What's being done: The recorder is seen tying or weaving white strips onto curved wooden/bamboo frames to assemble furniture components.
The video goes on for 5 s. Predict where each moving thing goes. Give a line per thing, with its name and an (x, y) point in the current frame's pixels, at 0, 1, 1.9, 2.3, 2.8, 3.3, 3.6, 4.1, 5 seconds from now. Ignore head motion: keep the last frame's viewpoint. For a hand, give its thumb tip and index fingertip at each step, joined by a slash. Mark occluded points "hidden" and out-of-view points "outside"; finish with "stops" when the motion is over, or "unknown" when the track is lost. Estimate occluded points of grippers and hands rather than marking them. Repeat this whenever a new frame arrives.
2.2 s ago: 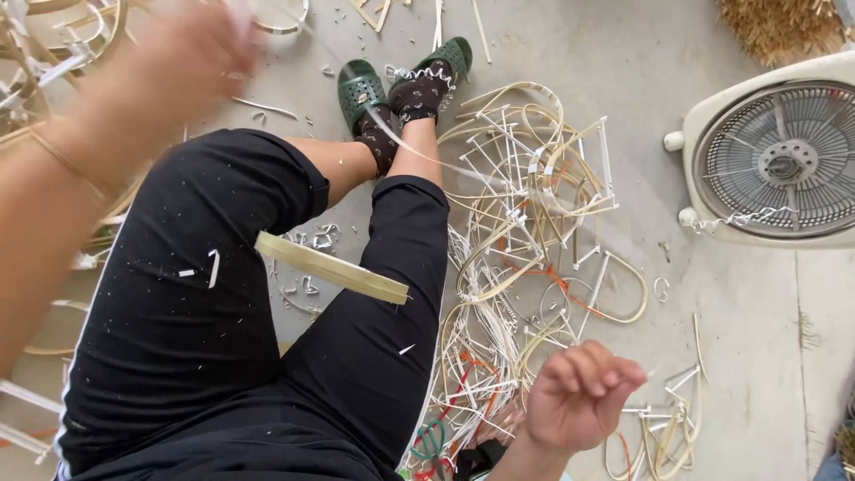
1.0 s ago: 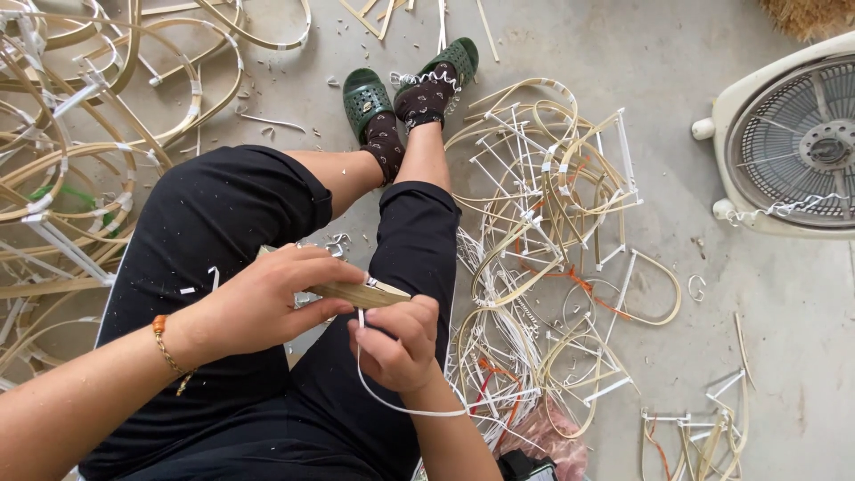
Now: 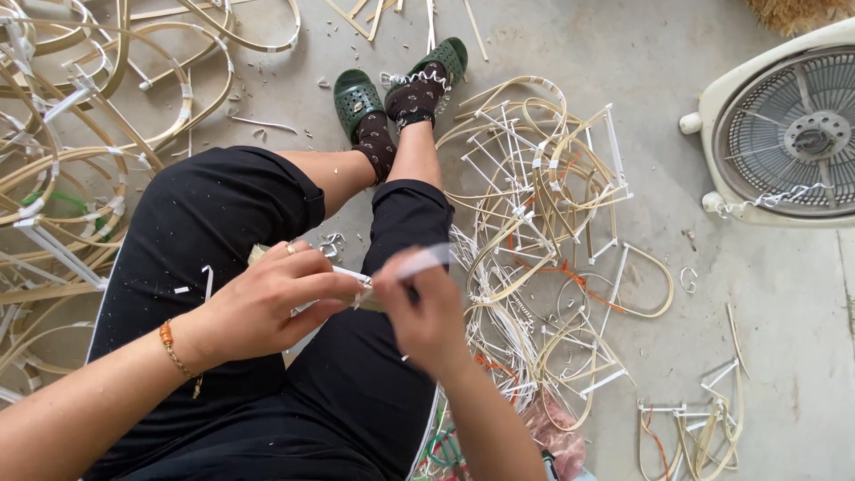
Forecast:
curved bamboo frame with white-wrapped bars: (337, 287) (344, 295) (342, 298) (343, 287) (329, 275) (349, 265) (349, 271) (331, 277) (328, 279)
white binding strip: (421, 262) (371, 260) (430, 267) (498, 204) (385, 211) (344, 229) (353, 348) (281, 260) (316, 388)
left hand: (335, 314)/(355, 295) (348, 316)/(349, 297) (347, 324)/(362, 292) (335, 301)/(347, 278) (333, 287)/(335, 286) (340, 265)/(341, 275) (341, 273)/(342, 278) (334, 301)/(337, 264) (329, 298)/(341, 271)
right hand: (370, 283)/(377, 281) (345, 333)/(344, 342) (359, 239)/(361, 253) (517, 196)/(476, 209) (368, 289)/(366, 282) (347, 290)/(349, 271) (325, 323)/(332, 312) (356, 233)/(357, 249) (332, 315)/(335, 310)

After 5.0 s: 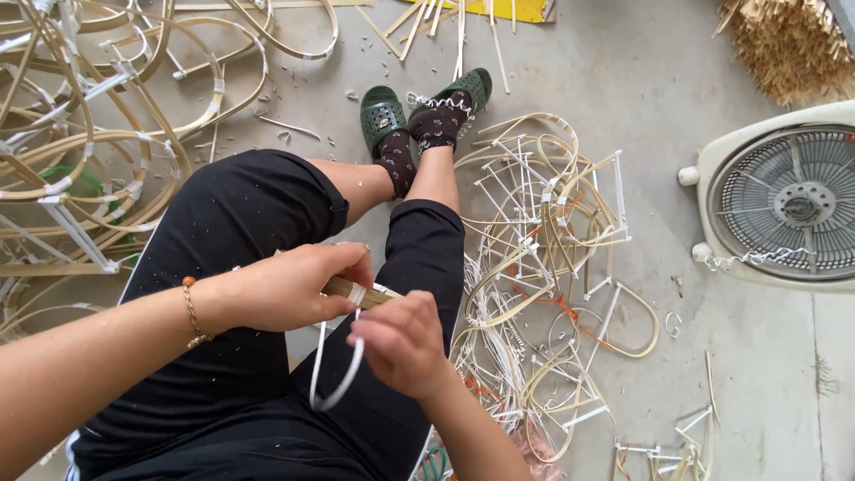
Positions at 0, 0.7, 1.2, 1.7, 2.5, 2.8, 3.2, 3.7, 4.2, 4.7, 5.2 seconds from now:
curved bamboo frame with white-wrapped bars: (347, 289) (346, 285) (347, 286) (345, 288) (346, 292) (345, 299) (339, 308) (333, 303) (347, 292) (350, 304) (344, 294)
white binding strip: (327, 401) (390, 226) (403, 430) (387, 417) (381, 239) (337, 364) (297, 358) (295, 169) (285, 382) (474, 322) (322, 208)
left hand: (348, 308)/(363, 283) (353, 307)/(370, 280) (350, 308)/(364, 283) (346, 313)/(360, 291) (353, 317)/(370, 288) (353, 320)/(364, 293) (343, 331)/(350, 300) (331, 322)/(345, 295) (341, 306)/(355, 291) (348, 327)/(359, 297) (351, 315)/(369, 290)
right hand: (353, 328)/(359, 323) (397, 284)/(405, 284) (375, 315)/(382, 310) (386, 308)/(390, 308) (415, 265)/(417, 262) (356, 340)/(349, 341) (343, 266)/(338, 258) (323, 246)/(326, 251) (329, 333)/(326, 331) (400, 289)/(395, 293) (394, 284)/(396, 278)

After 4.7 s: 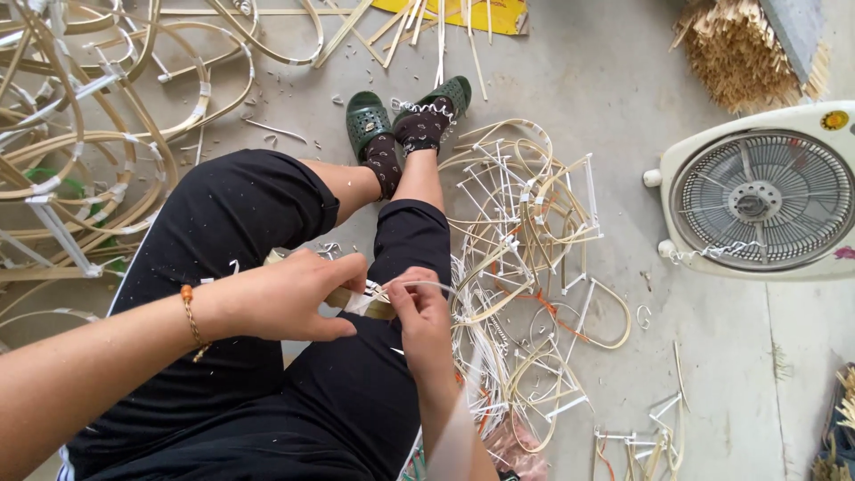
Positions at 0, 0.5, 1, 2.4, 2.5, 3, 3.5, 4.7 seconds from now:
curved bamboo frame with white-wrapped bars: (347, 299) (342, 289) (343, 287) (326, 289) (332, 296) (346, 284) (351, 280) (378, 338)
white binding strip: (468, 314) (320, 206) (378, 387) (432, 264) (428, 253) (370, 210) (296, 388) (511, 424)
left hand: (347, 321)/(357, 291) (349, 309)/(366, 285) (347, 310)/(360, 287) (365, 329)/(353, 285) (365, 327)/(353, 284) (362, 295)/(347, 257) (367, 289)/(351, 257) (387, 350)/(409, 319)
right hand: (394, 285)/(389, 289) (389, 280)/(391, 274) (364, 318)/(376, 313) (366, 289)/(368, 275) (366, 287)/(367, 275) (354, 334)/(354, 334) (338, 322)/(352, 314) (452, 391)/(448, 376)

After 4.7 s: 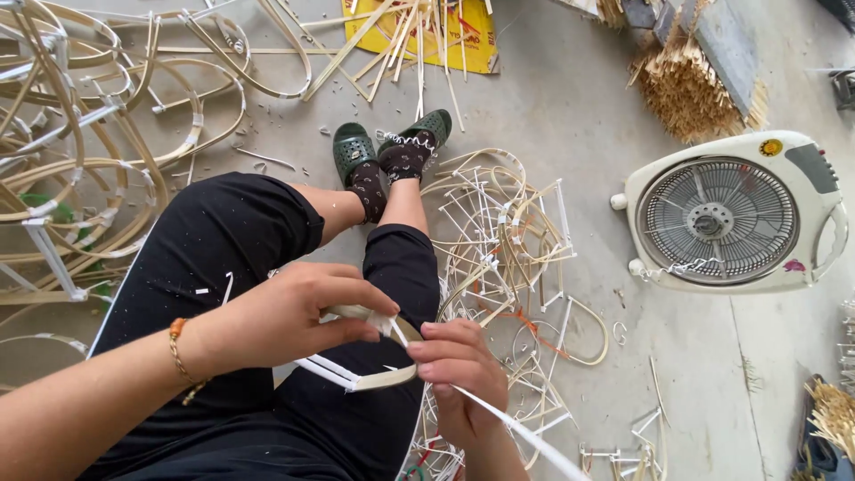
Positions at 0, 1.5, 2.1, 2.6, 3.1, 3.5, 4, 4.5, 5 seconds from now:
curved bamboo frame with white-wrapped bars: (363, 334) (366, 268) (400, 323) (393, 323) (386, 304) (397, 323) (406, 330) (412, 333) (415, 338)
white binding strip: (488, 408) (371, 277) (340, 314) (331, 312) (343, 297) (349, 303) (371, 282) (375, 298) (370, 300)
left hand: (372, 344)/(392, 316) (300, 290)/(308, 293) (321, 296)/(328, 291) (324, 298)/(334, 297) (325, 300)/(332, 298) (329, 301)/(335, 299) (327, 299)/(334, 294) (331, 306)/(338, 300) (333, 307)/(341, 304)
right hand: (433, 379)/(429, 368) (405, 293)/(406, 292) (329, 327)/(330, 318) (324, 320)/(323, 313) (327, 325)/(329, 319) (329, 320)/(333, 308) (342, 312)/(352, 304) (335, 311)/(344, 308) (334, 312)/(342, 308)

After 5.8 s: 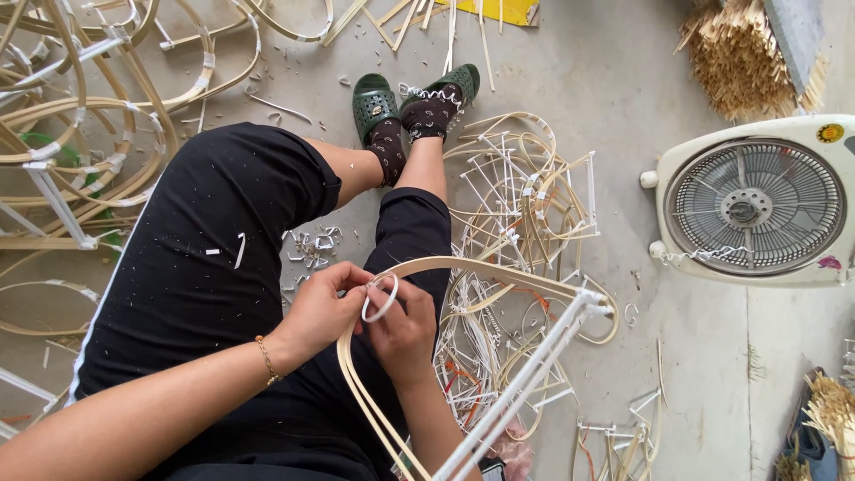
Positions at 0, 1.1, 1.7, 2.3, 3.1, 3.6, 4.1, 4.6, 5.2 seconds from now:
curved bamboo frame with white-wrapped bars: (448, 327) (434, 286) (446, 315) (425, 305) (387, 324) (331, 291) (372, 320) (352, 303) (320, 289)
white binding strip: (387, 297) (407, 270) (371, 269) (371, 290) (394, 292) (402, 293) (389, 284) (399, 287) (401, 294)
left hand: (366, 288)/(374, 285) (364, 276)/(373, 276) (361, 273)/(369, 268) (365, 283)/(372, 283) (371, 284)/(377, 284) (372, 290)/(380, 290) (369, 270)/(377, 302) (372, 279)/(379, 305) (371, 281)/(379, 301)
right hand: (368, 300)/(373, 287) (442, 299)/(443, 288) (379, 295)/(385, 286) (378, 288)/(378, 274) (414, 287)/(417, 296) (398, 298)/(402, 293) (391, 302)/(393, 286) (390, 297)/(392, 286) (401, 288)/(404, 288)

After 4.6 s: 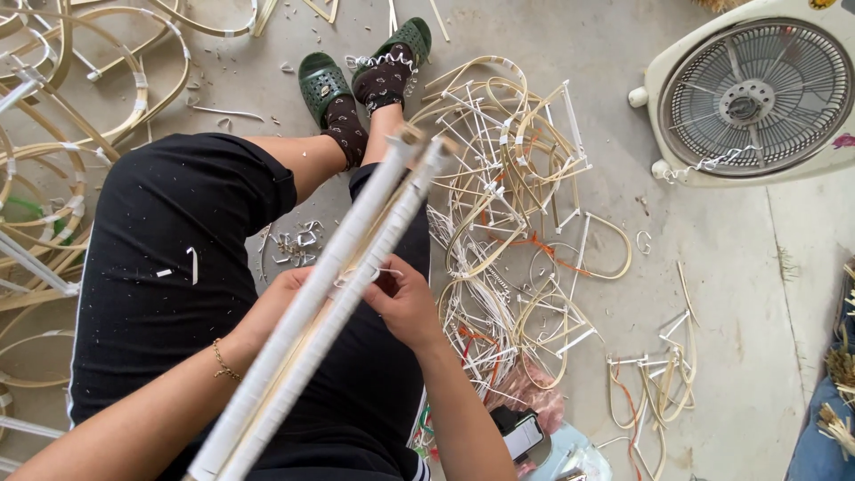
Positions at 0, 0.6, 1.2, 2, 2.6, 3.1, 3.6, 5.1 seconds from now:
curved bamboo frame with white-wrapped bars: (321, 301) (287, 295) (322, 288) (274, 285) (337, 405) (274, 274) (315, 295) (374, 277)
white binding strip: (367, 273) (371, 279) (364, 273) (428, 299) (355, 306) (342, 252) (365, 269) (409, 309)
green-handled scissors: hidden hidden hidden hidden hidden (440, 427) (416, 449) (417, 359)
left hand: (335, 272)/(350, 296) (337, 274)/(353, 292) (336, 278)/(350, 288) (335, 295)/(349, 316) (333, 365)/(336, 372) (278, 273)/(292, 290) (321, 287)/(330, 301) (383, 312)/(389, 327)
right hand: (361, 285)/(362, 273) (367, 274)/(371, 273) (385, 276)/(391, 277) (395, 297)/(383, 279) (445, 355)/(435, 366) (408, 403)/(412, 395) (417, 442)/(411, 454) (388, 372)/(412, 338)

